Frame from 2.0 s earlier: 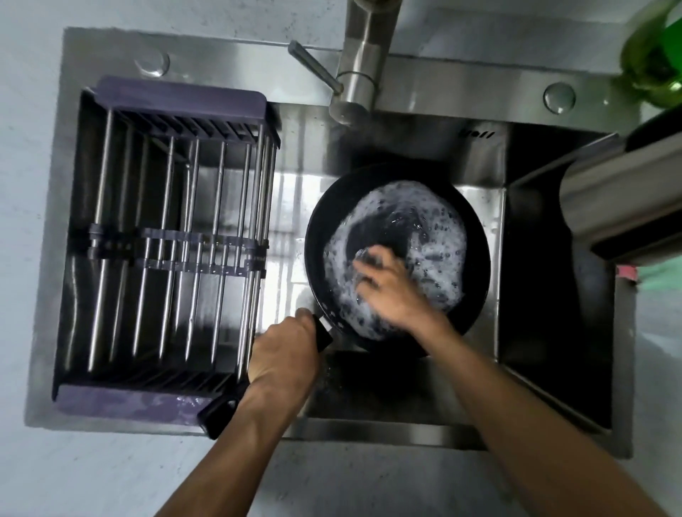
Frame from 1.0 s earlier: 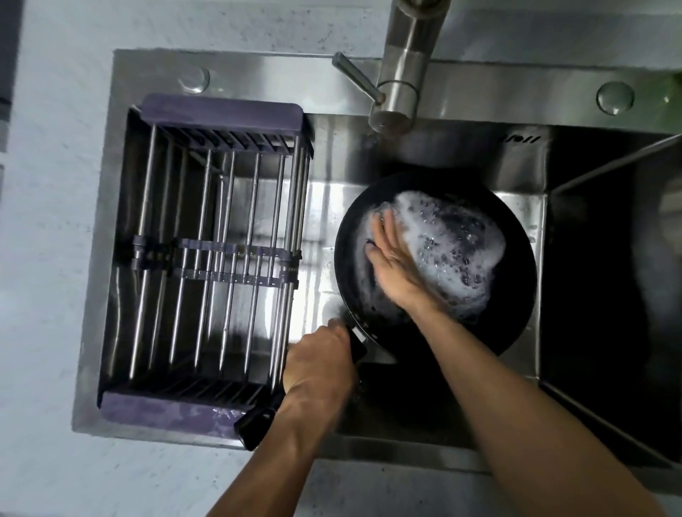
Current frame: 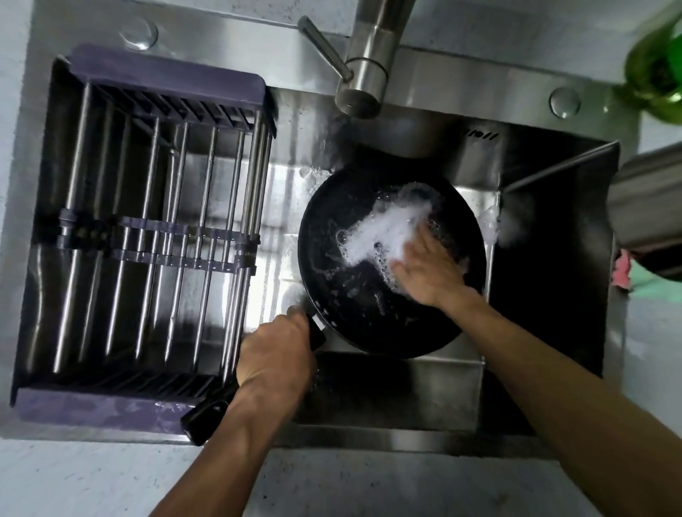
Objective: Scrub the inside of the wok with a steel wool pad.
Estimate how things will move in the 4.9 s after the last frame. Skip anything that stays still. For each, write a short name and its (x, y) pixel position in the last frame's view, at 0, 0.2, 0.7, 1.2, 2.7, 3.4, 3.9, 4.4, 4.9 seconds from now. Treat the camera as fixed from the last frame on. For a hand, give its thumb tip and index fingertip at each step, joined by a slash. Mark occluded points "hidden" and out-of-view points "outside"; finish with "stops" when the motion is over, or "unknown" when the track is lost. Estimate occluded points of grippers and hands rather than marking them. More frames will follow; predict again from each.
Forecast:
steel wool pad: (425, 232) (454, 242) (408, 292) (342, 254) (380, 243) (424, 276) (404, 302) (337, 262) (402, 262)
right hand: (407, 250)/(416, 226) (414, 276)/(424, 249) (394, 313)/(391, 299) (343, 279)/(346, 258) (350, 261)/(351, 246) (407, 291)/(410, 281) (379, 317)/(378, 303) (341, 274)/(339, 258) (368, 281)/(369, 265)

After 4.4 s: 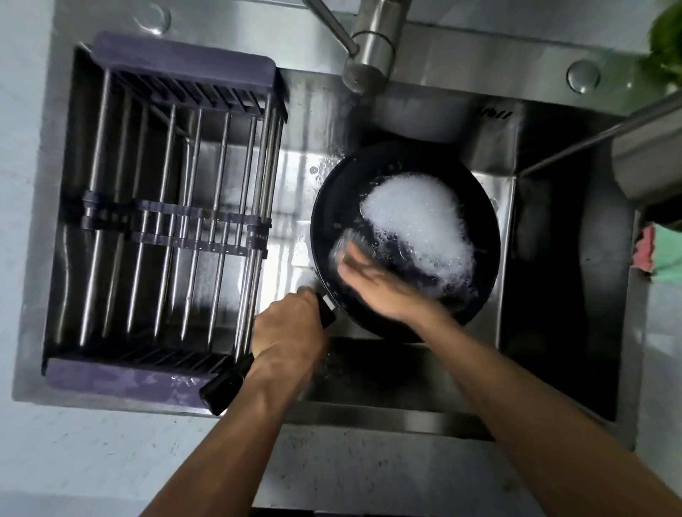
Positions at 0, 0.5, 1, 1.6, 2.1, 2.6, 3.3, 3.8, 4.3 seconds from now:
steel wool pad: (347, 248) (414, 249) (350, 222) (360, 258) (416, 255) (369, 172) (467, 210) (424, 319) (447, 296)
right hand: (351, 260)/(350, 245) (379, 268)/(380, 253) (353, 228)/(354, 211) (353, 250)/(355, 233) (391, 269)/(391, 250) (350, 189)/(362, 170) (446, 254)/(454, 234) (427, 317)/(418, 315) (427, 302)/(424, 297)

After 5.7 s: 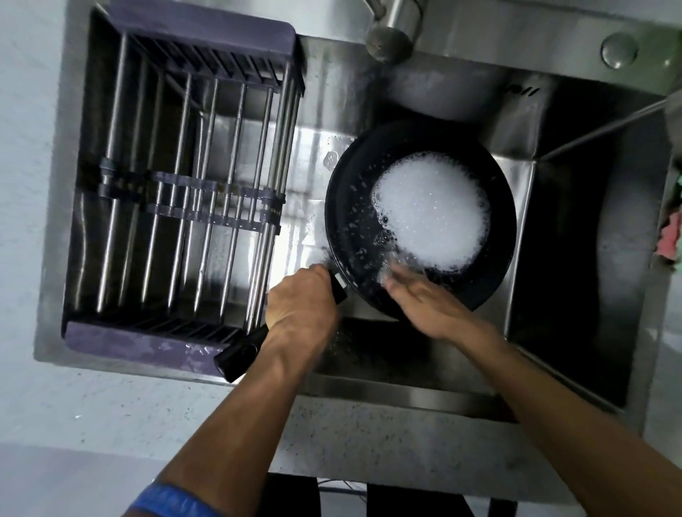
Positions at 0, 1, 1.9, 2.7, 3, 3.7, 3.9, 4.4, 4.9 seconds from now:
steel wool pad: (395, 270) (351, 210) (366, 158) (393, 145) (399, 153) (455, 158) (456, 164) (472, 191) (480, 229)
right hand: (379, 286)/(373, 272) (352, 208)/(352, 193) (344, 169)/(362, 148) (368, 139)/(394, 135) (364, 181)/(384, 144) (460, 220)/(457, 176) (463, 222)/(461, 179) (471, 243)/(466, 203) (468, 272)/(463, 237)

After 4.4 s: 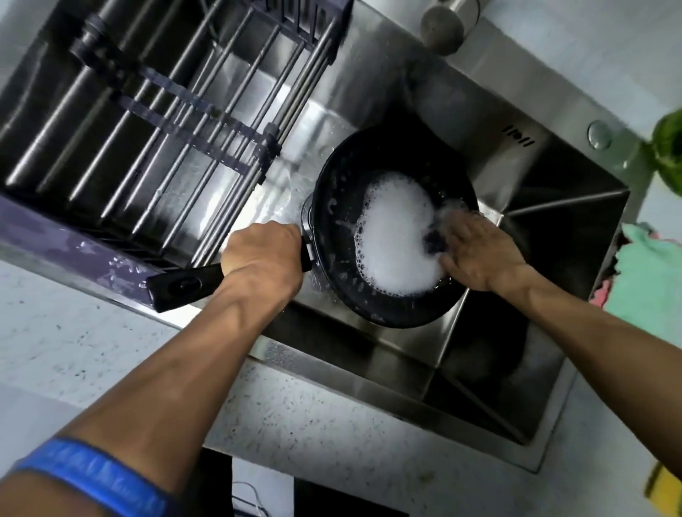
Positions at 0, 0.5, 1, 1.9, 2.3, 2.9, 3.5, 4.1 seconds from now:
steel wool pad: (450, 219) (447, 254) (434, 278) (360, 210) (405, 212) (388, 196) (370, 196) (333, 226)
right hand: (435, 265)/(441, 229) (427, 290)/(429, 258) (425, 301)/(422, 278) (358, 223)/(359, 206) (371, 231)/(369, 226) (374, 217)/(379, 199) (362, 202)/(357, 197) (340, 190)/(339, 195)

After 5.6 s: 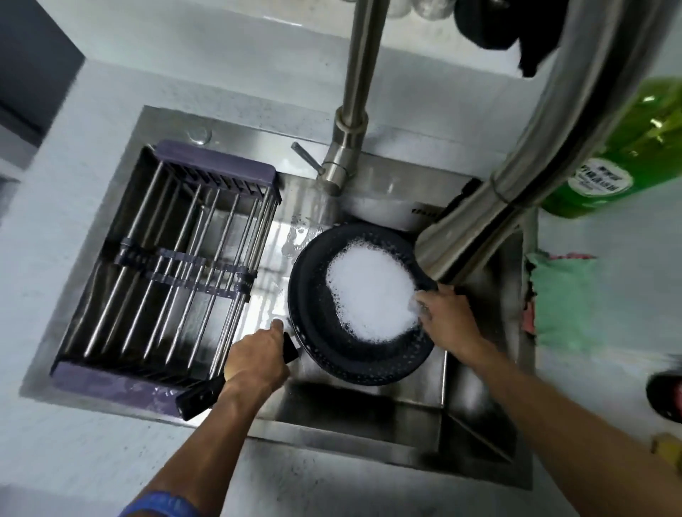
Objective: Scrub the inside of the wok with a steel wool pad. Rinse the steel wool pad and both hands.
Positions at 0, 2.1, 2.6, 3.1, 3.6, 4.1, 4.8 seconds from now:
steel wool pad: (419, 305) hidden hidden (369, 282) (421, 303) (416, 290) (399, 282)

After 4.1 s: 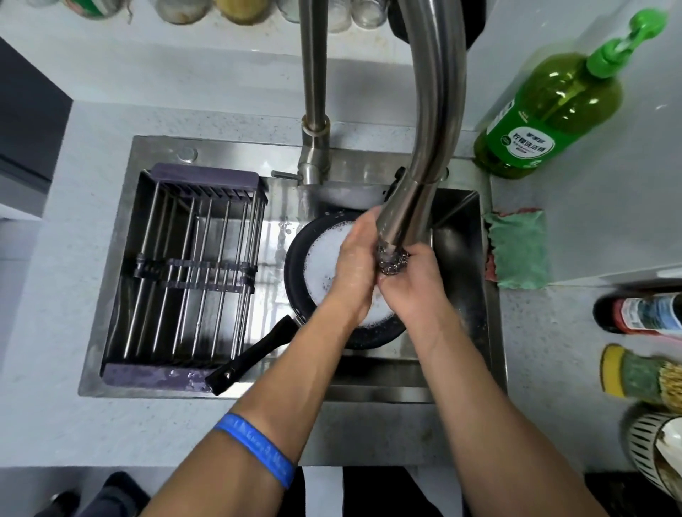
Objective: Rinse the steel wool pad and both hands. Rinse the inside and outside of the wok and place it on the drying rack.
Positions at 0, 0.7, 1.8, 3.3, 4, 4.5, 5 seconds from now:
black wok: (352, 279) (352, 279) (352, 279) (350, 281) (351, 281) (358, 281) (396, 292)
steel wool pad: (391, 259) (376, 255) (511, 195) stops
steel pull-out faucet spray head: (408, 213) (408, 213) (408, 213) (367, 264) (391, 211) (435, 234) (425, 239)
left hand: (376, 222)/(386, 218) (356, 231)/(382, 245) (367, 220)/(360, 215) (266, 348)/(266, 344) (280, 345)/(270, 332) (310, 332)/(287, 331) (316, 345)/(300, 341)
right hand: (380, 237)/(372, 226) (365, 245)/(365, 238) (395, 241)/(374, 240) (342, 250)/(370, 268) (380, 202)/(388, 212) (418, 222)/(444, 244) (408, 227)/(439, 243)

